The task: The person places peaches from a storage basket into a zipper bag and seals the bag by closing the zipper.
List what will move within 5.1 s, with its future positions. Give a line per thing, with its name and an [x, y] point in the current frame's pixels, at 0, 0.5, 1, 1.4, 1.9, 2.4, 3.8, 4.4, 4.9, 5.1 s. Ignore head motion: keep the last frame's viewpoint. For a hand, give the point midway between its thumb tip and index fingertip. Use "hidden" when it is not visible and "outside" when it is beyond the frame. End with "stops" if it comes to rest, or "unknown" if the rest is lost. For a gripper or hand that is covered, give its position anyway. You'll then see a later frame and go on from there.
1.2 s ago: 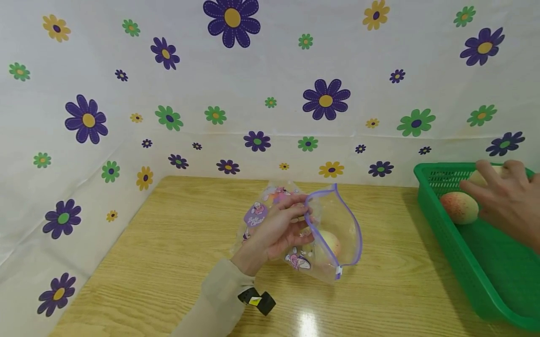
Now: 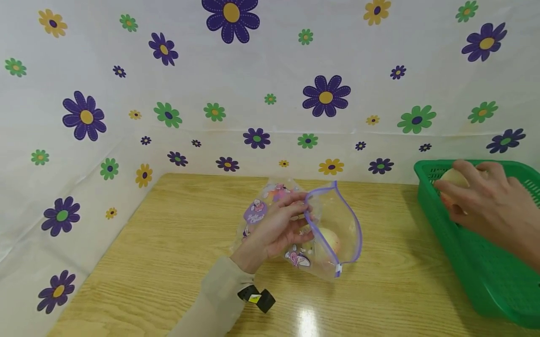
yellow-red peach: [456, 187] [448, 189] [438, 192] [427, 194] [416, 196] [401, 197] [349, 209] [341, 211] [332, 210] [330, 207]
right hand: [427, 190] [422, 200] [410, 202] [399, 205] [388, 207] [372, 207] [328, 216] [325, 221] [316, 211] [313, 204]

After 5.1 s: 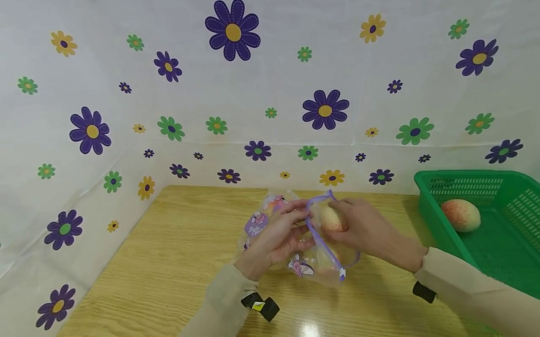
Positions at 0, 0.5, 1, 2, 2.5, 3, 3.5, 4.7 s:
left hand: [299, 204] [295, 200] [289, 193] [309, 196] [307, 198] stops
right hand: [314, 215] [317, 218] [332, 223] [352, 221] [366, 207] [391, 197] [410, 191] [442, 196]

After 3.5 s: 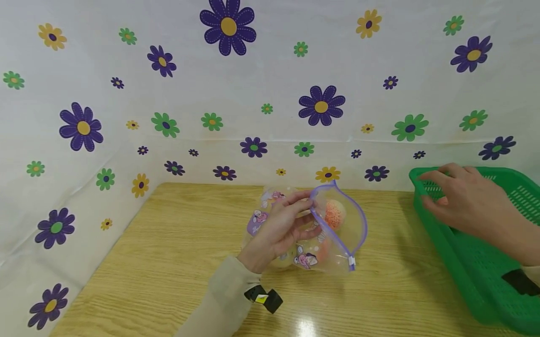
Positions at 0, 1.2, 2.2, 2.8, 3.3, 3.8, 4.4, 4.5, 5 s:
yellow-red peach: [452, 210] [452, 210] [452, 210] [456, 210] [457, 211] [460, 210] [470, 202] [473, 199] [475, 194]
right hand: [405, 188] [437, 192] [429, 206] [439, 206] [436, 206] [435, 205] [440, 199] [443, 198] [446, 195]

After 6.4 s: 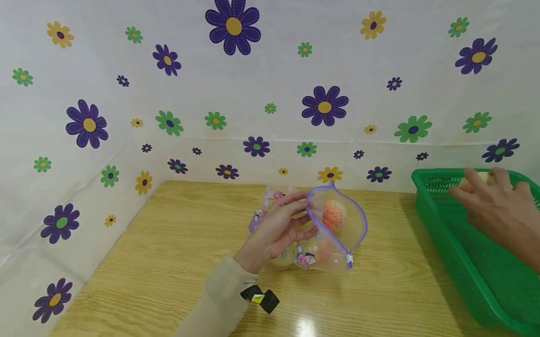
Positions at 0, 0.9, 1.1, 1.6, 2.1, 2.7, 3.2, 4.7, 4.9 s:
yellow-red peach: [478, 188] [468, 188] [464, 189] [442, 190] [423, 193] [409, 199] [387, 204] [336, 230] [336, 232]
right hand: [447, 200] [438, 201] [434, 201] [412, 201] [393, 205] [380, 207] [361, 214] [325, 228] [328, 233]

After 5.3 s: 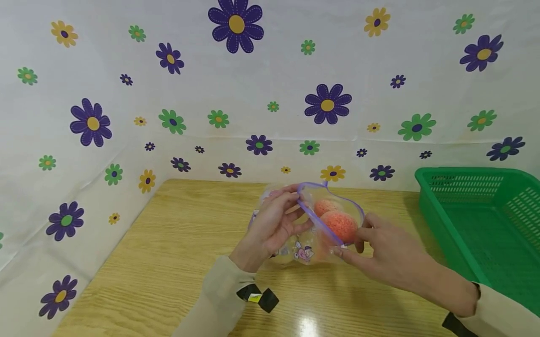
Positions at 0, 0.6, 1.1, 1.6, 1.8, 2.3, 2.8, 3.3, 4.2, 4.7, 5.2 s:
clear cartoon-print zipper bag with purple seal: [304, 224] [304, 218] [313, 217] [309, 216] [311, 216] [314, 215] [311, 215] [313, 216] [310, 218] stops
left hand: [291, 189] [290, 170] [277, 175] [262, 158] [271, 155] [266, 157] [241, 159] [247, 175] [328, 185] [331, 194] [331, 197]
right hand: [333, 248] [345, 209] [347, 178] [346, 174] [347, 174] [353, 171] [364, 171] [366, 180] [363, 188] [364, 195] [368, 198]

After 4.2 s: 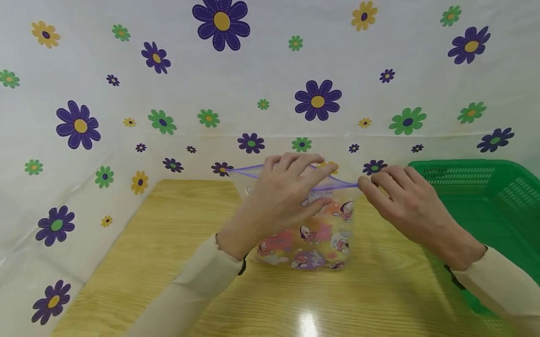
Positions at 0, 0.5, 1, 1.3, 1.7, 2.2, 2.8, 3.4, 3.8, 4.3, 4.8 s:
left hand: [317, 183] [322, 191] [322, 194] [332, 191] [354, 187] [349, 189] [341, 191] [332, 189] [331, 190] [328, 191] [325, 194]
right hand: [352, 185] [353, 191] [358, 195] [365, 194] [362, 191] [360, 193] [361, 195] [360, 198] [361, 201] stops

